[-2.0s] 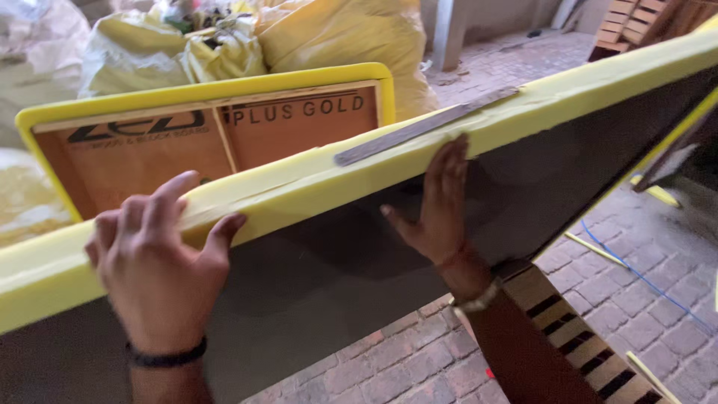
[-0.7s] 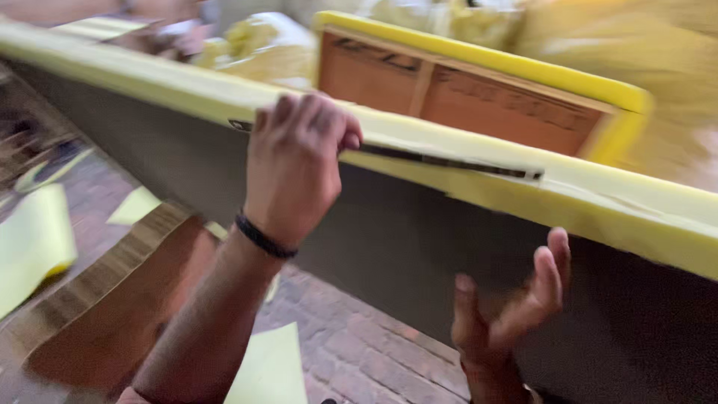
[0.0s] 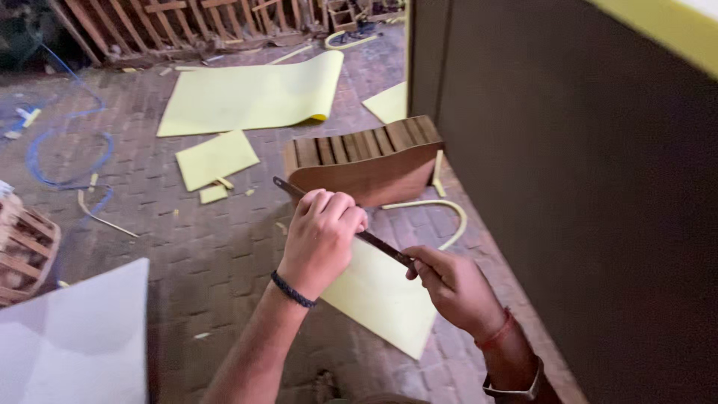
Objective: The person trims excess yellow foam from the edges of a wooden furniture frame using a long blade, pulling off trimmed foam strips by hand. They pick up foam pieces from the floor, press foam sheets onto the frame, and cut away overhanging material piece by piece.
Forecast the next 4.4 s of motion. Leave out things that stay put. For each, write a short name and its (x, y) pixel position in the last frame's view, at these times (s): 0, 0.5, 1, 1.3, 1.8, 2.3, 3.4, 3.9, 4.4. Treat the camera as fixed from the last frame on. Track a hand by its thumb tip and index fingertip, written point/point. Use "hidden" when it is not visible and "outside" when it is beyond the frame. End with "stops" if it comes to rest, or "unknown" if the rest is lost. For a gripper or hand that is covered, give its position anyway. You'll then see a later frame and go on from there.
long metal blade: (353, 228) (252, 171) (275, 47) (285, 16) (344, 3) outside outside outside outside
left hand: (357, 224)/(359, 227) (207, 174)/(204, 150) (150, 94)/(147, 80) (153, 57)/(150, 42) (238, 14)/(243, 4) outside outside stops
right hand: (412, 264)/(401, 257) (291, 215)/(284, 206) (258, 99)/(256, 93) (262, 60)/(262, 58) (310, 44)/(314, 43) (360, 11)/(362, 11) outside outside outside

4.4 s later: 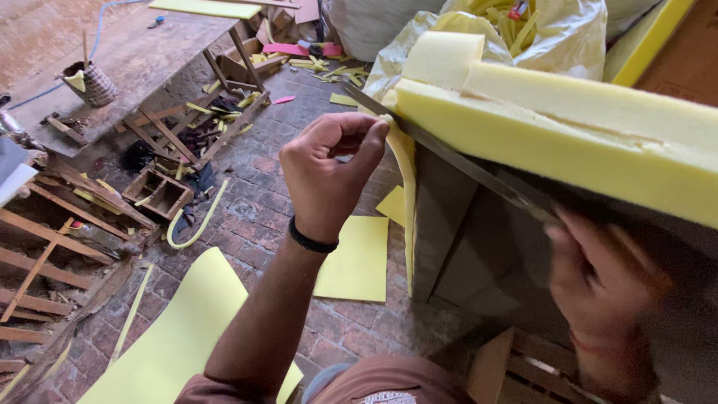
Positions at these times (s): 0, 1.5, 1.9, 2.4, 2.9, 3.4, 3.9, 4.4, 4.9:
long metal blade: (454, 157) (491, 212) (592, 260) outside (670, 258) (568, 177) (574, 286) (544, 312) (508, 295)
left hand: (380, 126)/(372, 123) (413, 182)/(417, 167) (424, 178)/(427, 165) (418, 168)/(416, 130) (398, 172)/(404, 127) (427, 150)/(428, 123) (411, 164)/(416, 150) (393, 179)/(400, 157) (408, 175)/(404, 156)
right hand: (557, 222)/(565, 208) (636, 341)/(609, 310) outside/(710, 378) (617, 394)/(612, 386) (484, 349)/(494, 342) (421, 280)/(434, 276) (399, 283)/(408, 288) (404, 284)/(415, 284) (404, 271)/(410, 272)

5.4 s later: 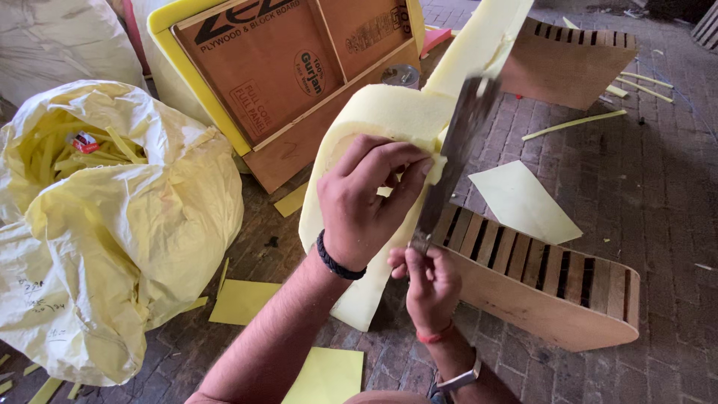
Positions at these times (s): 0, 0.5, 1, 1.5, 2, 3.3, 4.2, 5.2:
long metal blade: (451, 163) (450, 143) (402, 207) (553, 154) (535, 137) (523, 128) outside outside
small yellow foam scrap: (435, 168) (421, 182) (382, 177) (366, 338) hidden hidden hidden hidden
left hand: (424, 166)/(417, 155) (412, 172)/(404, 163) (365, 169)/(352, 163) (390, 235)/(398, 220) (459, 179)/(391, 83) (432, 179)/(395, 112) (459, 164)/(424, 112) (482, 154)/(451, 56)
right hand: (412, 248)/(408, 247) (402, 253)/(400, 256) (396, 273)/(395, 269) (456, 264)/(457, 261) (468, 263)/(465, 256) (492, 259)/(483, 254) (574, 43)/(543, 66) (583, 118)/(551, 130)

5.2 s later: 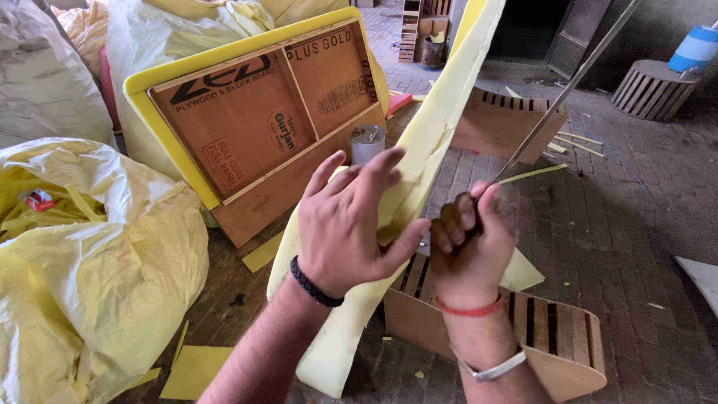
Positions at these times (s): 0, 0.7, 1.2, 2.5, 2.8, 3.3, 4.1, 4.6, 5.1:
long metal blade: (561, 99) (329, 126) outside outside outside outside outside outside outside
left hand: (425, 220)/(394, 147) (294, 288)/(265, 239) outside outside outside outside outside outside outside
right hand: (503, 189)/(480, 197) (338, 248)/(324, 257) outside outside outside outside outside outside outside

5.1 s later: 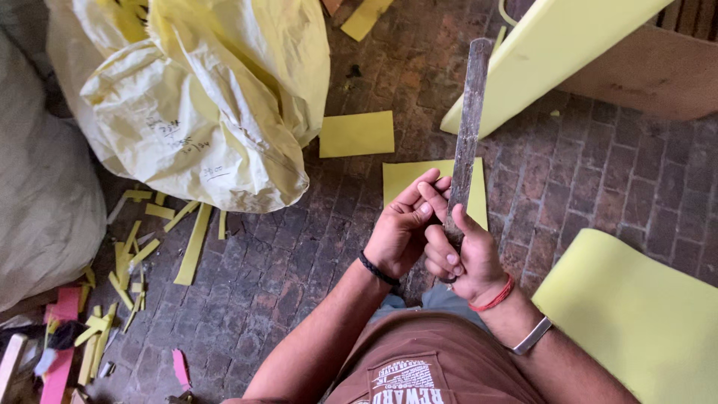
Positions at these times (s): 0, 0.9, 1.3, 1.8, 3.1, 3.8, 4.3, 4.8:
long metal blade: (468, 135) (415, 108) (407, 141) (392, 142) (410, 136) (390, 52) (130, 212) outside
rectangular yellow foam sheet: (357, 134) (357, 134) (357, 134) (352, 134) (359, 132) (346, 123) (162, 318) outside
left hand: (428, 203)/(435, 172) (387, 176)/(393, 176) (373, 175)/(378, 175) (360, 216)/(364, 217) (363, 191)/(369, 193) (288, 204)/(299, 205) outside outside
right hand: (465, 205)/(421, 189) (410, 138)/(412, 154) (403, 160)/(401, 167) (385, 152)/(385, 159) (389, 158)/(387, 155) (407, 108)/(399, 106) (205, 211)/(194, 225) outside

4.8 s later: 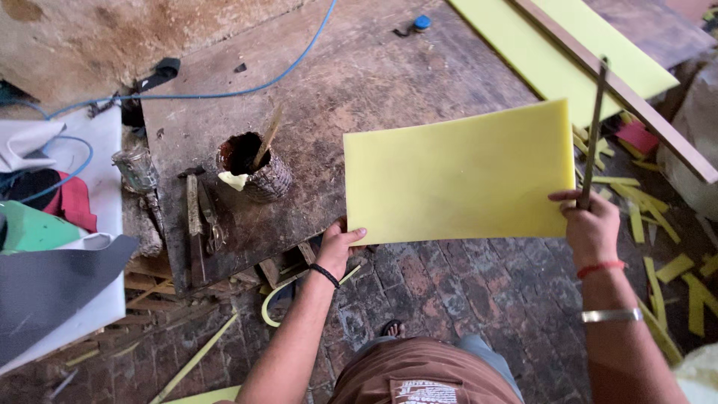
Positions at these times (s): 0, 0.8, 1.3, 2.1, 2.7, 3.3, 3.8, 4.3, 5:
long metal blade: (595, 135) (391, 133) (373, 141) (391, 169) (439, 197) (428, 129) (372, 81) (215, 237) outside
rectangular yellow foam sheet: (458, 180) (416, 120) (422, 126) (438, 132) (438, 132) (438, 132) (438, 132) (438, 132) hidden
short yellow foam strip: hidden hidden hidden (378, 165) (379, 167) (386, 165) (341, 157) (312, 299) outside
left hand: (368, 223)/(366, 212) (373, 177)/(353, 160) (382, 179)/(364, 141) (387, 182)/(370, 142) (382, 184)/(371, 149) (383, 141)/(374, 144) (329, 140)/(327, 145) (309, 284)/(298, 286) outside
right hand: (564, 208)/(554, 194) (411, 154)/(403, 150) (393, 171)/(388, 156) (418, 206)/(411, 190) (464, 245)/(460, 217) (447, 160)/(447, 161) (392, 109)/(397, 116) (288, 260)/(274, 261) outside

